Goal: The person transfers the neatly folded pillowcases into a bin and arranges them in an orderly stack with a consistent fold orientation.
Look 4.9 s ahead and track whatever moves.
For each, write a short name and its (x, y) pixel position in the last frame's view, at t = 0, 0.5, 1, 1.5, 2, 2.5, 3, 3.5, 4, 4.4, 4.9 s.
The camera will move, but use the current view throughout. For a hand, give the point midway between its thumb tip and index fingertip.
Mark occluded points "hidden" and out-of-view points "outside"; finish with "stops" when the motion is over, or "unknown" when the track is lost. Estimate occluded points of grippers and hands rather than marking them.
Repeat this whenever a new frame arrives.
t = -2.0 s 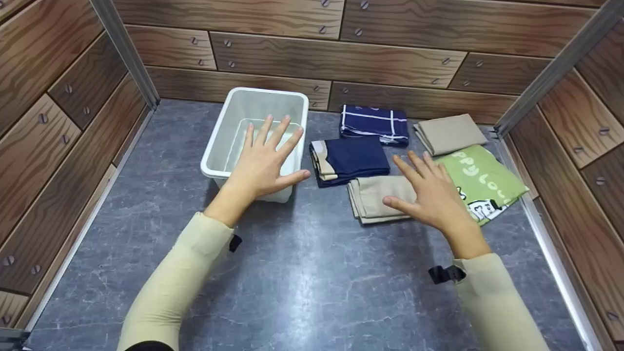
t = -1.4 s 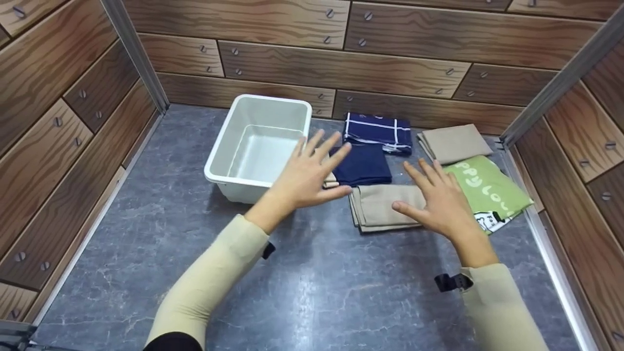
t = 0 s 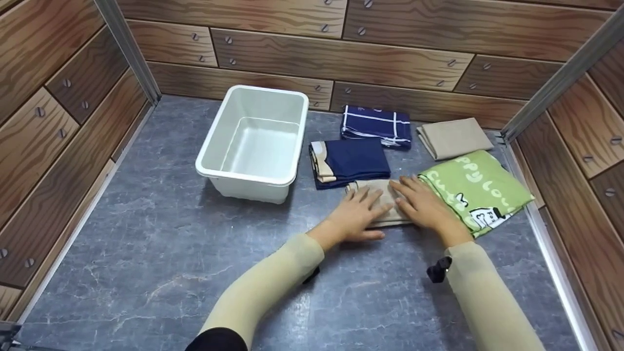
folded beige pillowcase: (384, 202) (383, 202) (382, 205) (382, 209) (381, 221) (375, 222) (374, 220) (370, 212) stops
left hand: (394, 223) (387, 227) (375, 223) (374, 224) (368, 220) (378, 242) (373, 234) (374, 226) (373, 216) (362, 190) (356, 189)
right hand: (400, 195) (399, 200) (397, 205) (397, 209) (397, 221) (386, 223) (383, 230) (377, 220) (386, 209) (401, 197) (400, 203)

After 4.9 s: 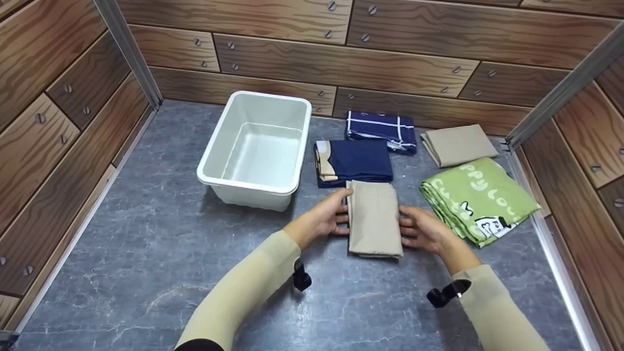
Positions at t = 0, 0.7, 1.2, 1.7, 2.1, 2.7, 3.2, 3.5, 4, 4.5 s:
folded beige pillowcase: (374, 218) (375, 220) (378, 210) (380, 216) (377, 214) (381, 212) (379, 209) (375, 215) (378, 213) (379, 205)

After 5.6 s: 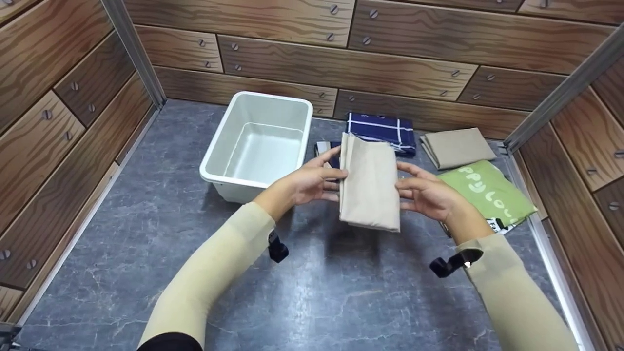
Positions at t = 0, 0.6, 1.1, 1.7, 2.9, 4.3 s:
folded beige pillowcase: (370, 182) (352, 168) (330, 155) (306, 144) (277, 133) (267, 128)
left hand: (354, 165) (336, 151) (316, 140) (293, 129) (266, 117) (259, 114)
right hand: (400, 179) (384, 165) (364, 153) (342, 142) (315, 133) (307, 127)

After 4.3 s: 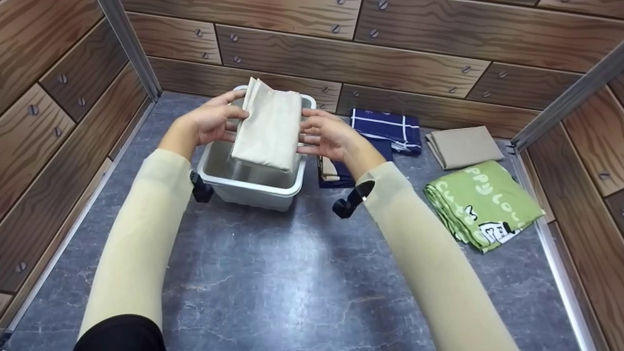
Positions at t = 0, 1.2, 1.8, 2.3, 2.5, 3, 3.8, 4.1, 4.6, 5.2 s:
folded beige pillowcase: (268, 126) (260, 154) stops
folded navy pillowcase with cream patch: (339, 171) (339, 171) (339, 171) (366, 166) (365, 165) (363, 166) (362, 171) (362, 173) (364, 179) (362, 183)
left hand: (260, 111) (276, 122) (346, 161) (365, 194) (363, 194) (358, 199) (365, 202) (363, 202) (358, 204) (368, 210)
right hand: (310, 125) (347, 131) (377, 150) (390, 168) (386, 174) (378, 188) (372, 190) (372, 197) (367, 207) (372, 200)

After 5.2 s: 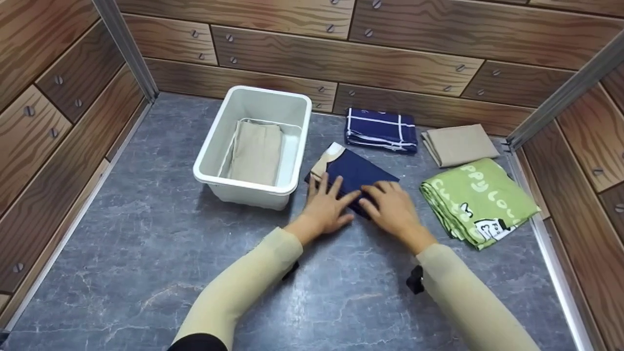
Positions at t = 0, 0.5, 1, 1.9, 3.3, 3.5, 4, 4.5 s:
folded navy pillowcase with cream patch: (353, 178) (352, 179) (353, 181) (352, 181) (352, 194) (352, 194) (351, 200) (355, 202)
right hand: (368, 198) (372, 203) (369, 211) (375, 202) (388, 191) (388, 189) (380, 201) (385, 202)

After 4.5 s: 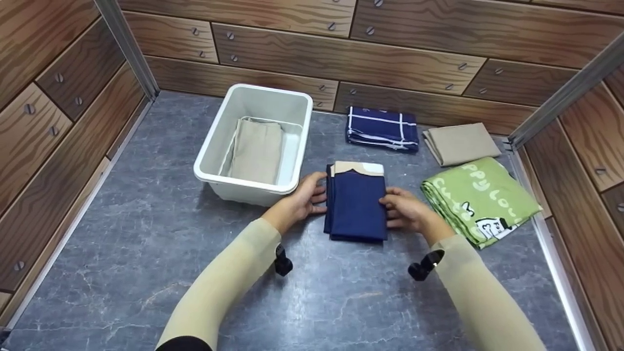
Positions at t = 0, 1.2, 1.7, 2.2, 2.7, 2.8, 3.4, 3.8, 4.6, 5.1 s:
folded navy pillowcase with cream patch: (356, 201) (357, 187) (363, 193) (364, 199) (368, 197) (368, 197) (373, 193) (374, 190) (374, 183) (374, 176)
left hand: (333, 182) (351, 185) (348, 190) (348, 187) (352, 188) (352, 188) (357, 183) (358, 181) (358, 173) (358, 166)
right hand: (386, 201) (386, 182) (393, 189) (394, 198) (399, 197) (401, 196) (405, 192) (407, 188) (408, 182) (408, 177)

